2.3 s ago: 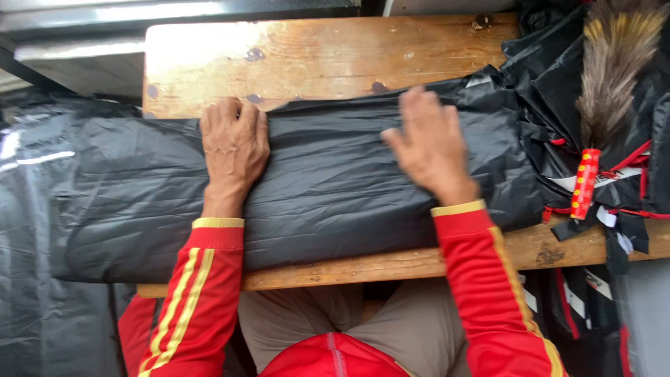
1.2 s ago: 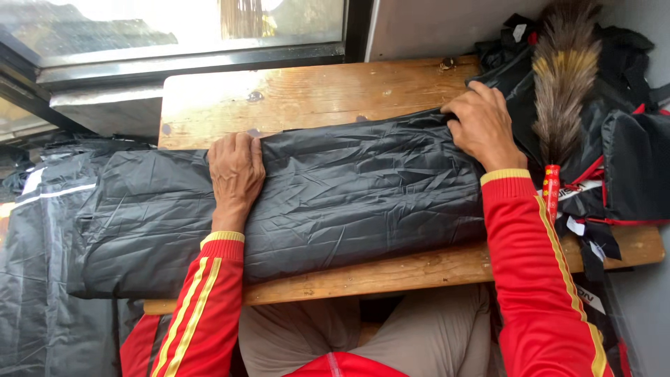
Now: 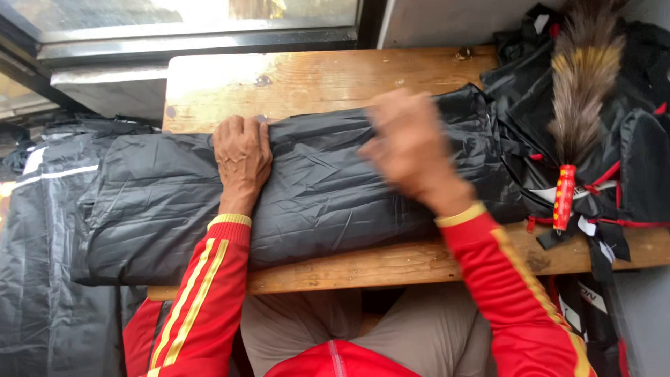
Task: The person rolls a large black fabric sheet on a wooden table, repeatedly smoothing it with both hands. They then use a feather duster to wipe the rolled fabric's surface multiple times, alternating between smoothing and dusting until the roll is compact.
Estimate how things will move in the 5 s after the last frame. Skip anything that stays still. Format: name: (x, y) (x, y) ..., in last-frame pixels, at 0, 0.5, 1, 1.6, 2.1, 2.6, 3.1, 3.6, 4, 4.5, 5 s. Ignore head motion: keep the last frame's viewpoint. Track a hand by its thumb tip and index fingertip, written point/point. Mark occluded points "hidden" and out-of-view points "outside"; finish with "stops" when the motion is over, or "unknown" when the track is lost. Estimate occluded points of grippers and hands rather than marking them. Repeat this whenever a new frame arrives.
folded black fabric sheet: (309, 188) (310, 190) (319, 181) (309, 183) (317, 178) (309, 182) (325, 175) (319, 178) (320, 179) (319, 178) (314, 175)
left hand: (264, 124)/(255, 136) (263, 122)/(254, 132) (183, 152)/(169, 133) (213, 181)/(187, 159) (239, 196)/(209, 169) (239, 194)/(206, 168) (239, 195)/(210, 168) (241, 192)/(212, 166) (241, 195)/(212, 167) (273, 182)/(238, 128) (263, 172)/(233, 128)
right hand: (369, 146)/(369, 109) (409, 140)/(429, 109) (413, 140)/(434, 111) (380, 156)/(411, 123) (362, 203)/(387, 167) (388, 186)/(428, 161) (218, 241)/(251, 190) (366, 200)/(392, 161) (425, 180)/(454, 148) (305, 178)/(321, 129) (429, 124)/(451, 99)

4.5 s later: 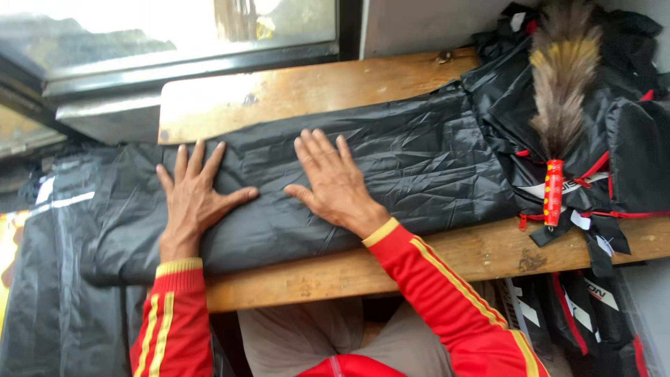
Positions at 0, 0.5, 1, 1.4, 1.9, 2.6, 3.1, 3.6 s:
left hand: (258, 196)/(222, 147) (250, 187)/(219, 147) (188, 180)/(151, 157) (183, 192)/(129, 169) (217, 230)/(183, 204) (101, 293)/(111, 292) (135, 291)/(111, 289) (97, 292)/(91, 290)
right hand: (289, 190)/(301, 142) (410, 127)/(431, 101) (415, 129)/(435, 100) (415, 129)/(436, 100) stops

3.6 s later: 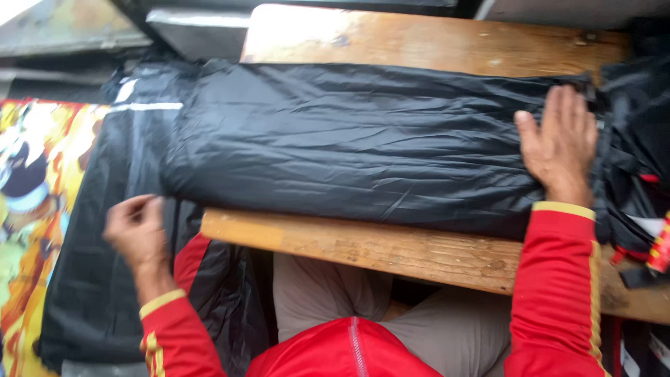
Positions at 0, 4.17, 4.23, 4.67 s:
folded black fabric sheet: (377, 145) (370, 145) (374, 144) (361, 140)
left hand: (157, 199)/(152, 195) (289, 135)/(273, 103) stops

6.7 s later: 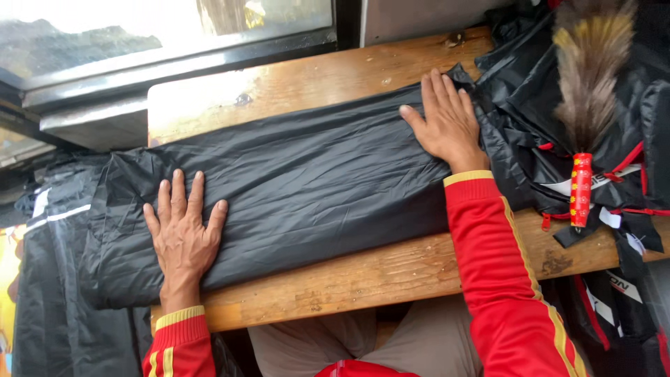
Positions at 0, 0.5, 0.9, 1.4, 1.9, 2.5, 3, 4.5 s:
feather duster with red handle: (587, 105) (587, 105) (587, 105) (587, 105) (587, 105) (587, 105) (587, 105) (253, 252)
left hand: (223, 204)/(200, 175) (221, 205)/(196, 174) (221, 203)/(195, 175) (148, 161)/(150, 170) (144, 155)/(141, 159) (221, 142)/(203, 135) (174, 148)/(140, 137) (260, 201)/(234, 174)
right hand: (397, 111)/(418, 80) (441, 79)/(443, 58) (351, 142)/(359, 109) (351, 141)/(361, 107) (352, 137)/(361, 104) (355, 139)/(365, 105) (359, 139)/(367, 103) (331, 300)/(325, 284)

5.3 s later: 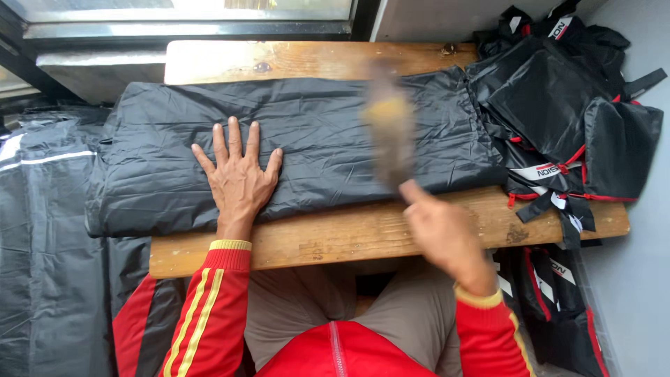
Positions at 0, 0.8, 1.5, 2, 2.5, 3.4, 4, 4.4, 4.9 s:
folded black fabric sheet: (304, 147) (302, 146) (315, 143) (307, 144) (317, 143) (313, 142) (317, 145) (314, 146) (309, 145)
feather duster with red handle: (392, 147) (425, 145) (150, 187) (198, 165) (290, 140) (449, 114) (460, 116) (431, 128) (555, 93)
left hand: (280, 153)/(255, 125) (279, 153)/(253, 126) (352, 198)/(331, 160) (349, 197)/(330, 160) (344, 196)/(334, 159) (354, 194)/(336, 159) (357, 196)/(338, 158) (363, 204)/(337, 159) (327, 146)/(313, 131)
right hand: (418, 211)/(406, 189) (437, 197)/(435, 176) (214, 239)/(203, 217) (222, 246)/(202, 223) (337, 195)/(322, 171) (454, 174)/(445, 151) (469, 179)/(459, 157) (462, 183)/(448, 166) (541, 146)/(558, 130)

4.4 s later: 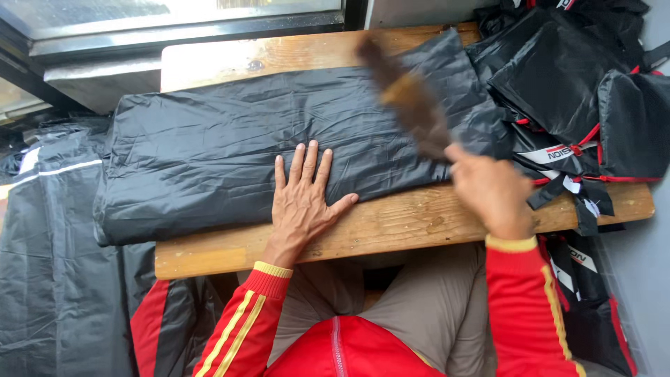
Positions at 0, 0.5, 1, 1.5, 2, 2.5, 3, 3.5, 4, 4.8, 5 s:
folded black fabric sheet: (304, 141) (298, 141) (306, 135) (301, 147) (308, 142) (306, 144) (299, 146) (306, 159) (304, 74) (317, 144) (317, 142)
feather duster with red handle: (419, 115) (559, 66) (532, 24) stops
left hand: (357, 198)/(329, 153) (315, 141)/(302, 126) (294, 111)/(282, 89) (289, 108)/(279, 86) (291, 110)/(281, 86) (290, 113)/(282, 88) (227, 115)/(236, 77) (227, 128)/(223, 117) (114, 113)/(152, 86) (202, 184)/(200, 160) (198, 179)/(199, 169)
right hand: (459, 170)/(445, 153) (548, 125)/(567, 107) (288, 125)/(297, 88) (404, 91)/(419, 64) (314, 129)/(334, 88) (411, 121)/(432, 91) (387, 93)/(374, 48) (389, 103)/(395, 86) (450, 76)/(460, 80) (353, 186)/(352, 163) (358, 175)/(353, 169)

